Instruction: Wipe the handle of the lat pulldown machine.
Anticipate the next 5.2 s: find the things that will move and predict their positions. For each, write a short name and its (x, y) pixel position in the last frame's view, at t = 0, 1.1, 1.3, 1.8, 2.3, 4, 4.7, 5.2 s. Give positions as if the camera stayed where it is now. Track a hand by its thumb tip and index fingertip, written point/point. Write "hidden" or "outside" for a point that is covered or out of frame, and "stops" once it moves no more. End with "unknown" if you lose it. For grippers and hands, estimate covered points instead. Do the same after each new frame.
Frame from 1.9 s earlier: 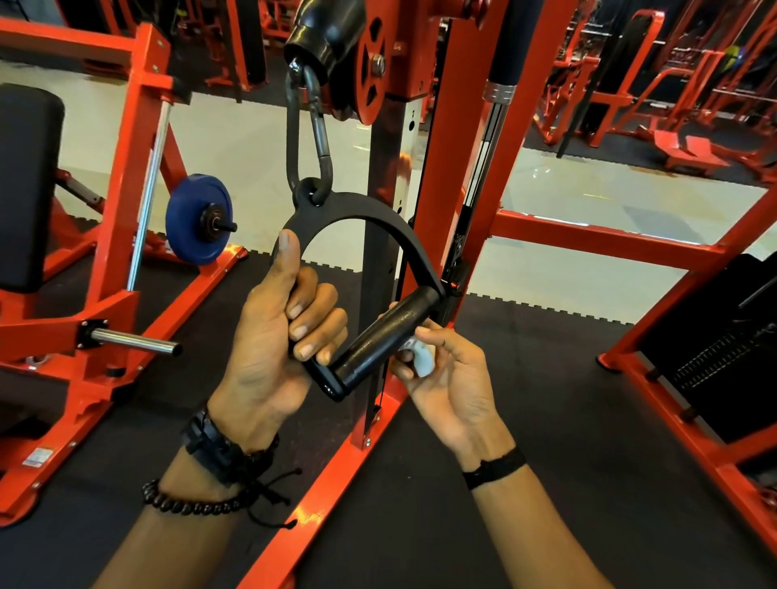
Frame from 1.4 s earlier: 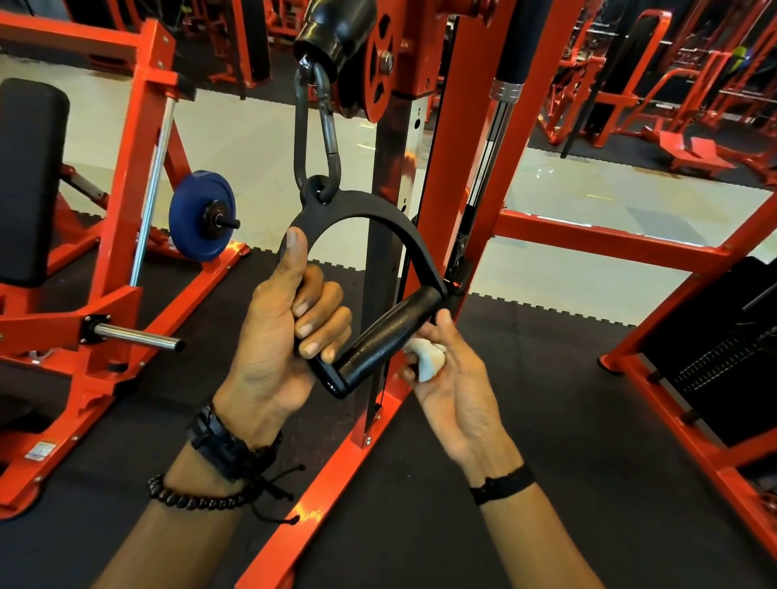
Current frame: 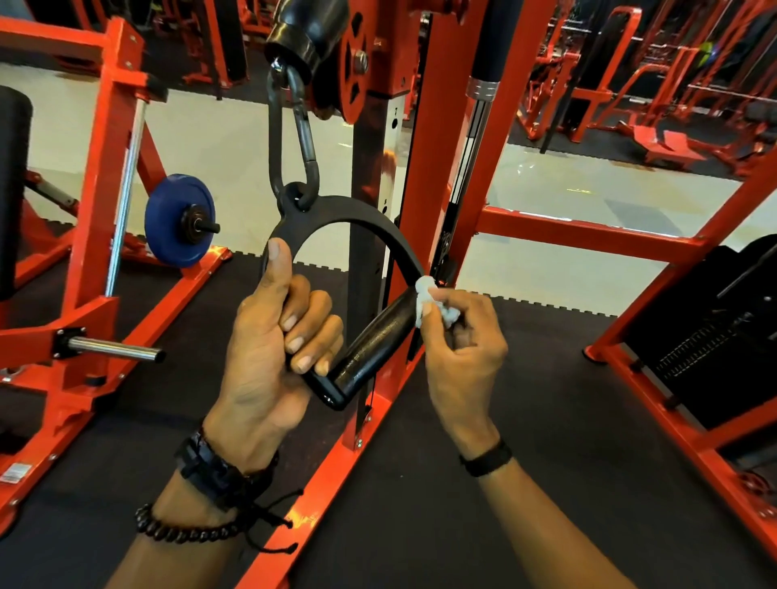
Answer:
crumpled white wipe: (432, 302) (382, 373) (427, 307) (401, 282) (413, 289) (581, 59) (537, 25) outside
black D-shaped cable handle: (347, 298) (348, 296) (340, 298) (330, 297) (346, 289) (535, 139) stops
left hand: (279, 245)/(285, 329) (288, 247)/(288, 329) (298, 258)/(322, 334) (297, 281)/(332, 324) (334, 296)/(358, 300) (564, 23)/outside unknown
right hand: (431, 306)/(435, 295) (397, 360)/(400, 355) (429, 311)/(433, 305) (405, 286)/(411, 275) (415, 293)/(422, 282) (574, 67)/(586, 50) unknown

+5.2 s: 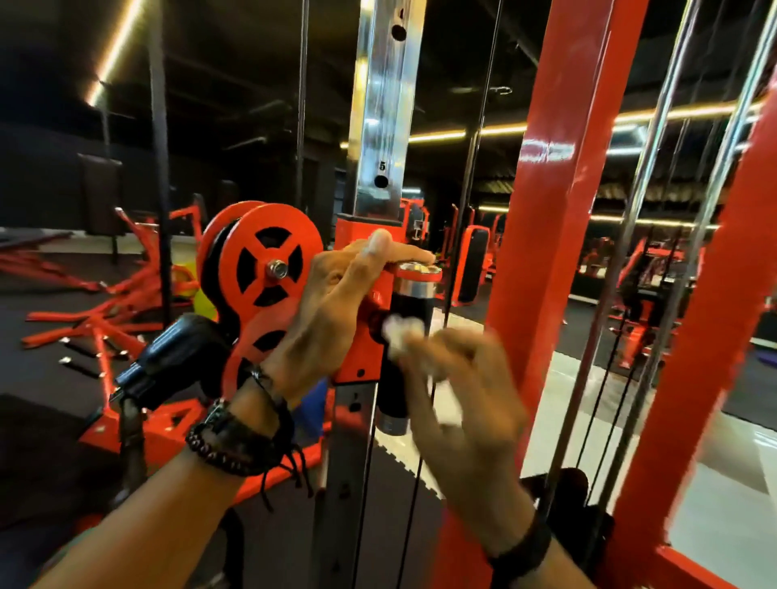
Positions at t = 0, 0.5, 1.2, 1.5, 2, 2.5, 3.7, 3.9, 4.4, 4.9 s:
crumpled white wipe: (402, 333) (420, 397) (430, 318) (426, 316) hidden hidden hidden hidden hidden (365, 382)
left hand: (375, 235)/(423, 256) (394, 250)/(414, 252) (397, 252)/(421, 257) (398, 252)/(422, 257) (399, 251)/(420, 256) (399, 251)/(421, 257) (398, 252)/(422, 258) (399, 252)/(422, 258) (400, 250)/(422, 255) (361, 228)/(415, 255)
right hand: (415, 352)/(424, 328) (418, 400)/(427, 375) (422, 336)/(422, 316) (420, 325)/(416, 306) (421, 311)/(407, 293) (410, 367)/(396, 355) (411, 356)/(408, 351) (420, 339)/(408, 336) (409, 325)/(386, 313) (400, 370)/(377, 368)

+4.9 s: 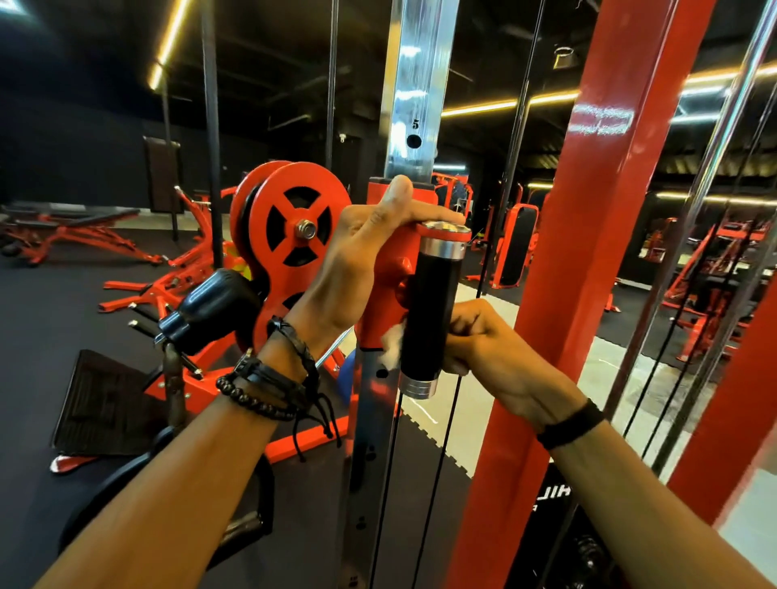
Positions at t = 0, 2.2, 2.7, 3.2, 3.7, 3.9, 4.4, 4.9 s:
crumpled white wipe: (392, 346) hidden hidden (574, 378) hidden hidden hidden hidden

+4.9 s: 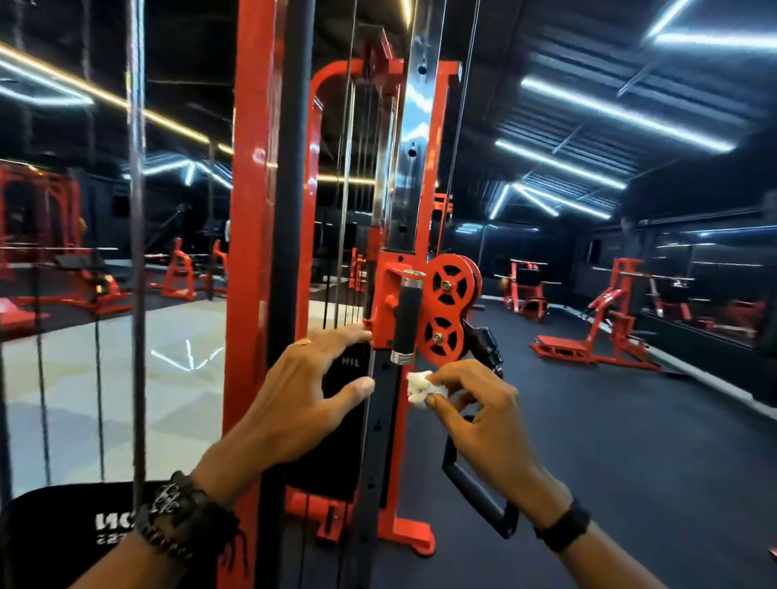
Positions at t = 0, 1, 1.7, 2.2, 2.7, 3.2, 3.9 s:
crumpled white wipe: (422, 389) (401, 350) (421, 315) (426, 299) (432, 290) (429, 302) (393, 335)
left hand: (371, 379)/(376, 330) (388, 261)/(420, 267) (384, 260)/(420, 263) (381, 264)/(418, 264) stops
right hand: (428, 395)/(429, 382) (411, 350)/(410, 341) (427, 310)/(431, 303) (427, 305)/(429, 296) (427, 298)/(430, 289) (418, 309)/(421, 302) (417, 331)/(405, 325)

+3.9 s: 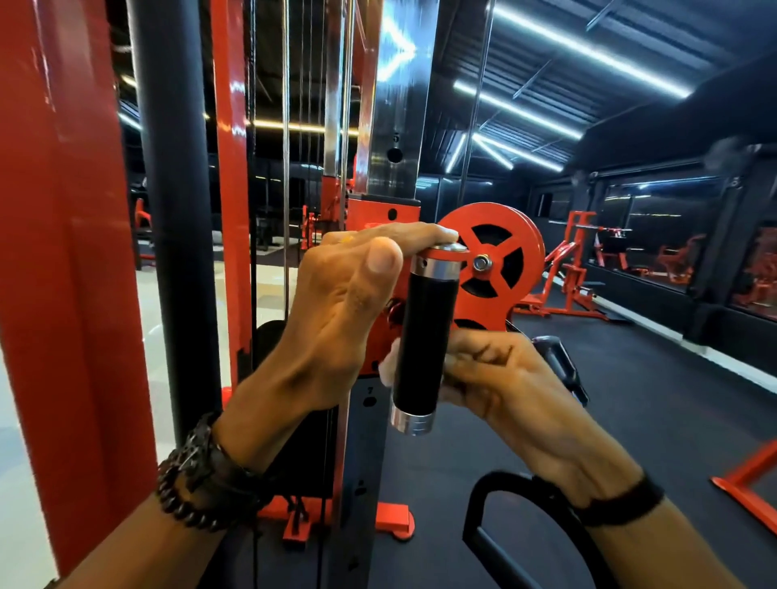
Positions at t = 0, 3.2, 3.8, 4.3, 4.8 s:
crumpled white wipe: (390, 364) hidden hidden (663, 526) outside

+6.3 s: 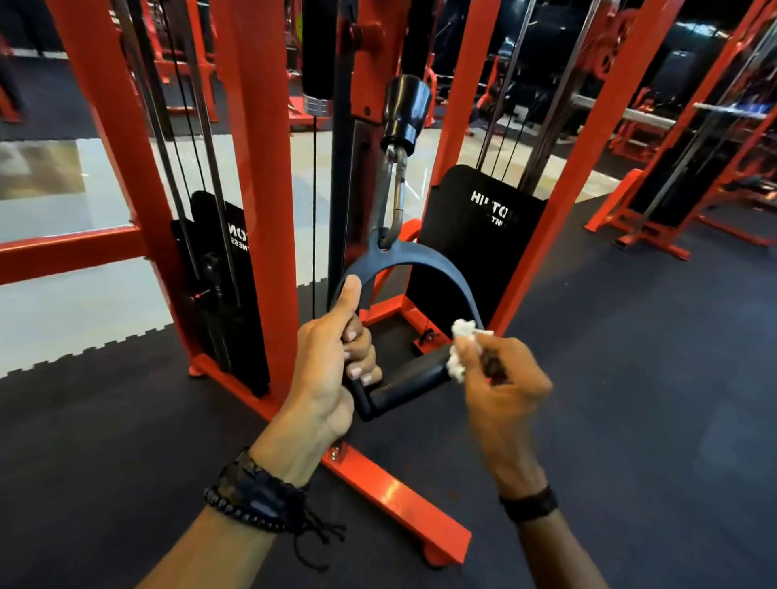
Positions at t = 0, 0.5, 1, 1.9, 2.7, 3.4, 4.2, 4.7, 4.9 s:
crumpled white wipe: (463, 346) (436, 360) (438, 374) (460, 384) (434, 394) (467, 378) (508, 363) (465, 356) (468, 360)
black D-shaped cable handle: (407, 328) (412, 325) (428, 327) (442, 331) (447, 329) (452, 332) stops
left hand: (361, 280)/(345, 339) (352, 278)/(339, 342) (365, 282)/(359, 346) (378, 282)/(377, 348) (386, 285)/(386, 351) (390, 284)/(390, 350) stops
right hand: (466, 335)/(466, 340) (453, 344)/(456, 367) (440, 366)/(447, 378) (458, 388)/(464, 382) (434, 400)/(441, 391) (475, 371)/(478, 376) (514, 367)/(514, 376) (475, 347)/(476, 349) (488, 348)/(490, 349)

